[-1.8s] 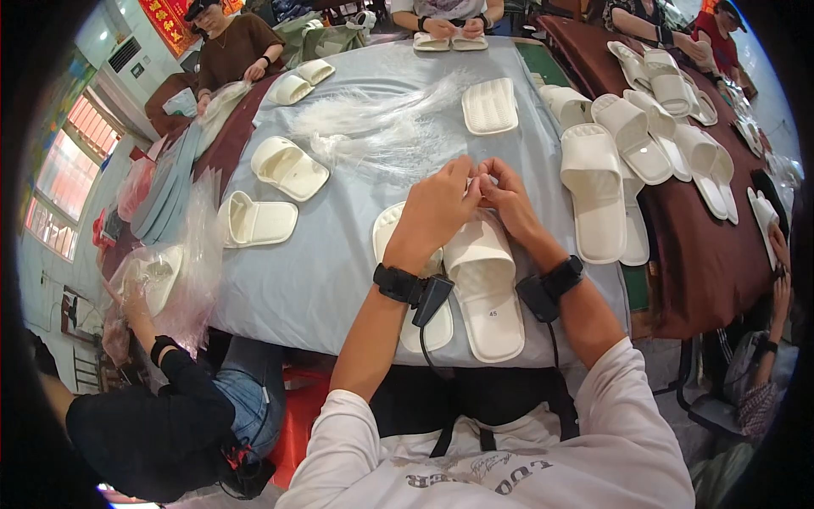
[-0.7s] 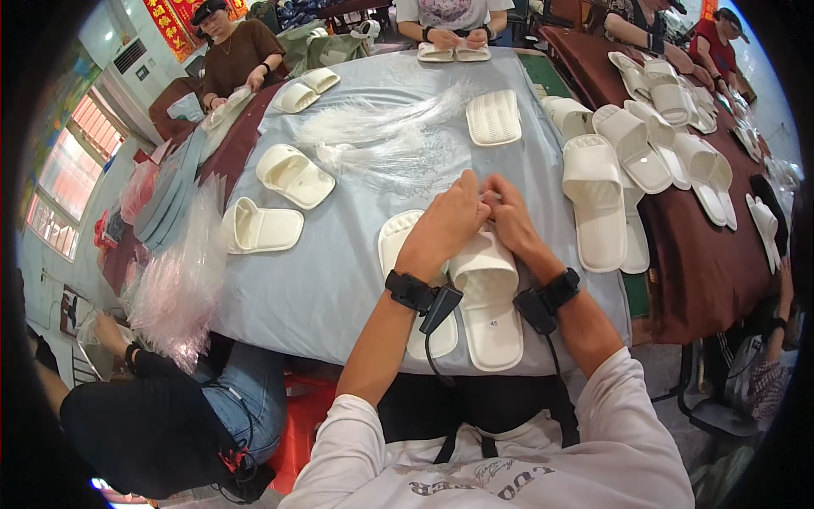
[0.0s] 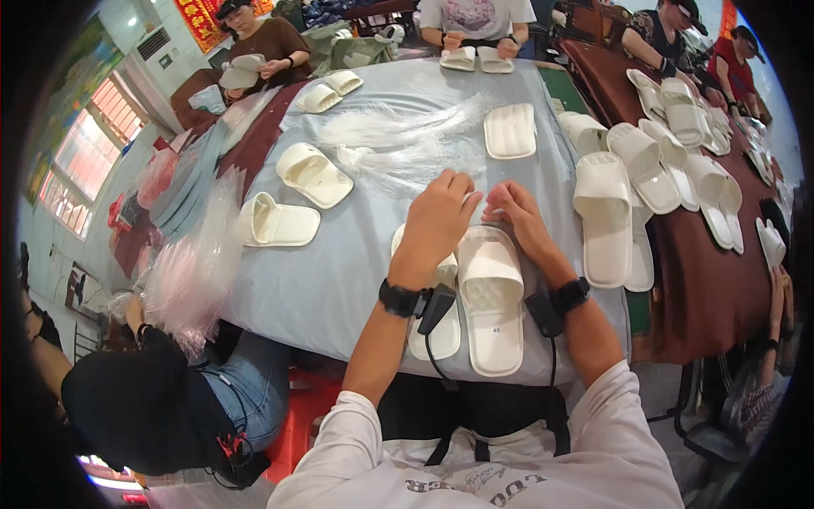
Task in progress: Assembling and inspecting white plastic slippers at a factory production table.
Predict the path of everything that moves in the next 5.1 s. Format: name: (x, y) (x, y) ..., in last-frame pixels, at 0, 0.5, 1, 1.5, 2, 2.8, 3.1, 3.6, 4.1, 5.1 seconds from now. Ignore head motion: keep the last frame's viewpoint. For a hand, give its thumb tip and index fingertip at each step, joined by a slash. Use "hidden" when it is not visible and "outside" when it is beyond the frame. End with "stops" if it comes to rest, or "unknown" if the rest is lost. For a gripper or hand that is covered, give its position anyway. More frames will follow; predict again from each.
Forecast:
white plastic slipper: (430, 293) (430, 293) (426, 271) (311, 225) (269, 197) (276, 203) (276, 203) (276, 203) hidden hidden
white plastic slipper: (491, 298) (491, 298) (479, 298) (344, 221) (313, 206) (318, 212) (318, 212) (318, 212) hidden hidden
white plastic slipper: hidden hidden hidden hidden hidden (548, 201) (544, 195) (532, 192) (464, 183) (422, 259)
white plastic slipper: hidden hidden hidden hidden hidden (594, 179) (594, 179) (594, 179) (565, 239) (487, 241)
left hand: (476, 195)/(465, 196) (483, 288)/(465, 263) (450, 267)/(448, 246) (316, 206)/(300, 195) (287, 198)/(280, 185) (565, 204)/(536, 169) (555, 235)/(535, 164) (539, 220)/(511, 150) (435, 228)/(427, 173) (415, 265)/(402, 252)
right hand: (499, 189)/(491, 197) (491, 193)/(485, 210) (501, 185)/(493, 199) (498, 189)/(492, 205) (488, 195)/(484, 210) (498, 228)/(499, 215) (508, 242)/(511, 216) (478, 229)/(476, 194) (496, 194)/(489, 182) (516, 168)/(478, 175)

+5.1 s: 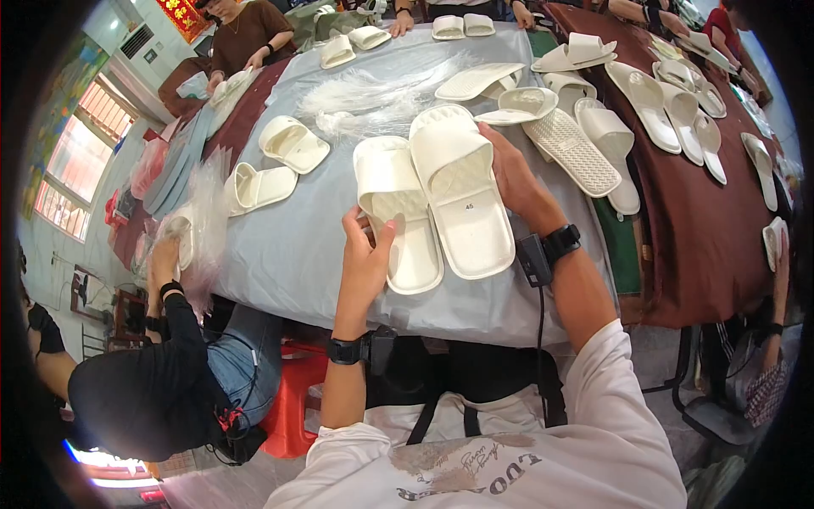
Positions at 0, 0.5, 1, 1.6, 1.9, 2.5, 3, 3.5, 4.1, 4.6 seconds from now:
white plastic slipper: (398, 214) (420, 184) (477, 222) (448, 189) (454, 189) (389, 230) (270, 177) (238, 194) stops
white plastic slipper: (460, 191) (464, 186) (409, 211) (364, 202) (378, 208) (422, 203) (322, 190) (279, 195) (294, 215) (294, 215)
white plastic slipper: (519, 107) (519, 107) (519, 107) (519, 107) (519, 107) (519, 107) (519, 107) (519, 107) (519, 107) (486, 104)
white plastic slipper: (572, 153) (572, 153) (572, 153) (572, 153) (572, 153) (572, 153) (572, 153) (572, 153) (561, 125) (572, 146)
left hand: (391, 219)/(379, 209) (428, 187)/(416, 184) (386, 190)/(376, 174) (352, 193)/(361, 191) (361, 193)/(364, 187) (429, 199)/(388, 157) (296, 182)/(268, 163) (260, 187)/(242, 173) (491, 158)/(486, 128) (526, 123)/(519, 89)
right hand: (490, 118)/(453, 128) (509, 113)/(461, 120) (462, 179)/(450, 145) (469, 164)/(457, 142) (472, 166)/(463, 145) (464, 186)/(453, 184) (473, 159)/(465, 161) (504, 132)/(504, 123) (545, 128)/(578, 118) (550, 118)/(556, 118)

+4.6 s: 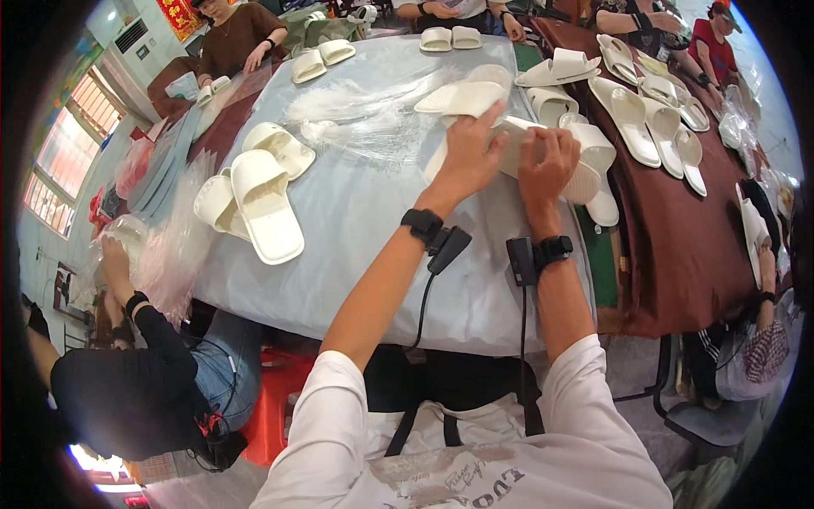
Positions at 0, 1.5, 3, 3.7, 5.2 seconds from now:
white plastic slipper: (466, 117) (256, 181) (307, 160) (307, 160) hidden
white plastic slipper: (549, 159) (220, 162) (244, 149) (244, 149) hidden
white plastic slipper: (626, 121) (626, 121) (464, 148) (447, 187) (417, 229)
white plastic slipper: (594, 165) (594, 165) (594, 165) (547, 159) (478, 201)
left hand: (505, 136)/(499, 103) (227, 155)/(227, 131) (426, 143)/(413, 122) (454, 172)/(431, 135) (377, 158)/(376, 152)
right hand: (529, 132)/(535, 132) (457, 158)/(456, 174) (421, 201)/(444, 139) (541, 126)/(550, 130) (467, 162)/(474, 154)

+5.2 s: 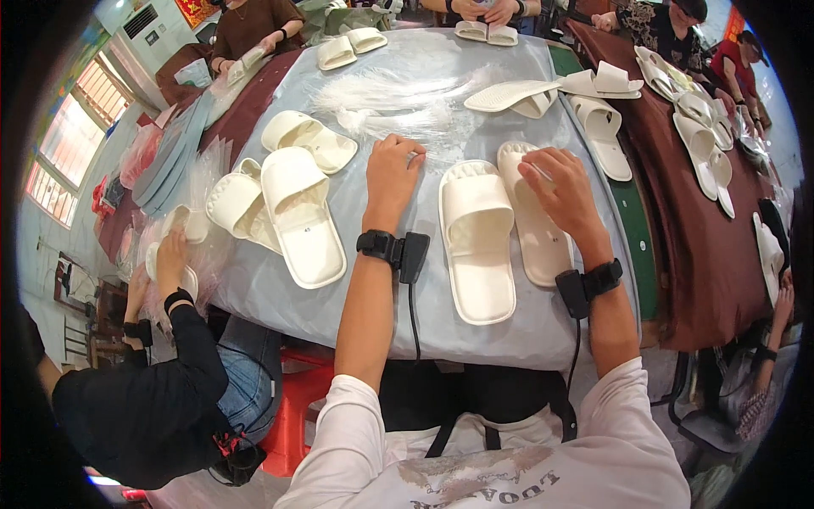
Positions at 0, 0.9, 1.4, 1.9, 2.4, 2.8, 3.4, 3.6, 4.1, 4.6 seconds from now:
thin clear plastic tie: (420, 155) (514, 170) (473, 162) (514, 178) (494, 167) (493, 186) (488, 194) (471, 189) stops
left hand: (421, 158)/(420, 151) (507, 175)/(502, 162) (465, 164)/(468, 156) (499, 189)/(506, 177) (475, 172)/(472, 164) (486, 190)/(487, 182) (474, 173)/(474, 171) (463, 168)/(464, 166) (456, 179)/(462, 183) (458, 164)/(468, 177)
right hand: (526, 171)/(530, 163) (532, 163)/(527, 158) (640, 147)/(623, 137) (545, 159)/(534, 155) (514, 172)/(514, 176) (501, 188)/(503, 193) (505, 243)/(514, 241) (482, 224)/(490, 231) (480, 210)/(493, 221) (479, 216)/(494, 227)

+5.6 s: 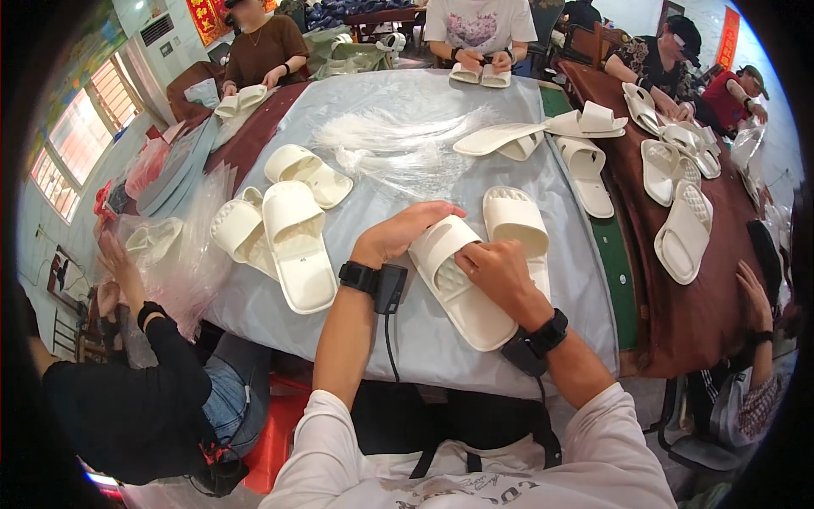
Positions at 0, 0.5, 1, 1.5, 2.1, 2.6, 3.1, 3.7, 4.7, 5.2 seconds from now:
white plastic slipper: (460, 280) (460, 279) (451, 269) (449, 301) stops
white plastic slipper: (518, 251) (518, 251) (518, 251) (518, 251) (516, 246) (502, 251) (504, 261) (490, 262) (478, 255) (478, 255)
thin clear plastic tie: hidden hidden (434, 205) (442, 189) (484, 211) (459, 219) (460, 230) (440, 198) (456, 193) (461, 195)
left hand: (451, 206)/(467, 217) (448, 212)/(459, 213) (426, 189)/(428, 182) (430, 167)/(437, 165) (475, 213)/(475, 201) (456, 214)/(456, 212) (457, 241)/(462, 234) (449, 187)/(445, 191) (442, 184)/(441, 181) (456, 197)/(457, 190)
right hand: (460, 255)/(471, 262) (462, 248)/(473, 257) (474, 249)/(472, 252) (510, 229)/(504, 221) (500, 232)/(490, 255) (534, 245)/(538, 239) (505, 247)/(507, 239) (513, 246)/(510, 235) (466, 194)/(462, 195) (472, 191)/(464, 198)

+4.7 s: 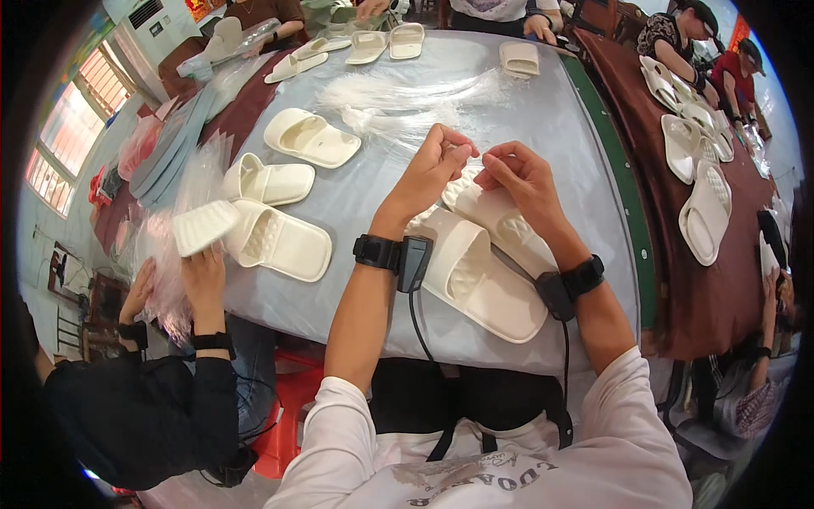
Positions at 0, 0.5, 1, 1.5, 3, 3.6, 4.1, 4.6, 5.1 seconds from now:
left hand: (464, 146)/(462, 143) (480, 161)/(480, 153) (481, 162)/(480, 156) (482, 163)/(481, 156) (480, 165)/(480, 151) (475, 161)/(455, 155) (480, 164)/(471, 150) (479, 169)/(465, 160) (483, 214)/(462, 182)
right hand: (491, 157)/(485, 159) (497, 154)/(488, 161) (498, 154)/(487, 164) (498, 155)/(485, 167) (493, 161)/(488, 159) (486, 164)/(482, 165) (490, 164)/(486, 163) (490, 167)/(488, 170) (524, 149)/(516, 155)

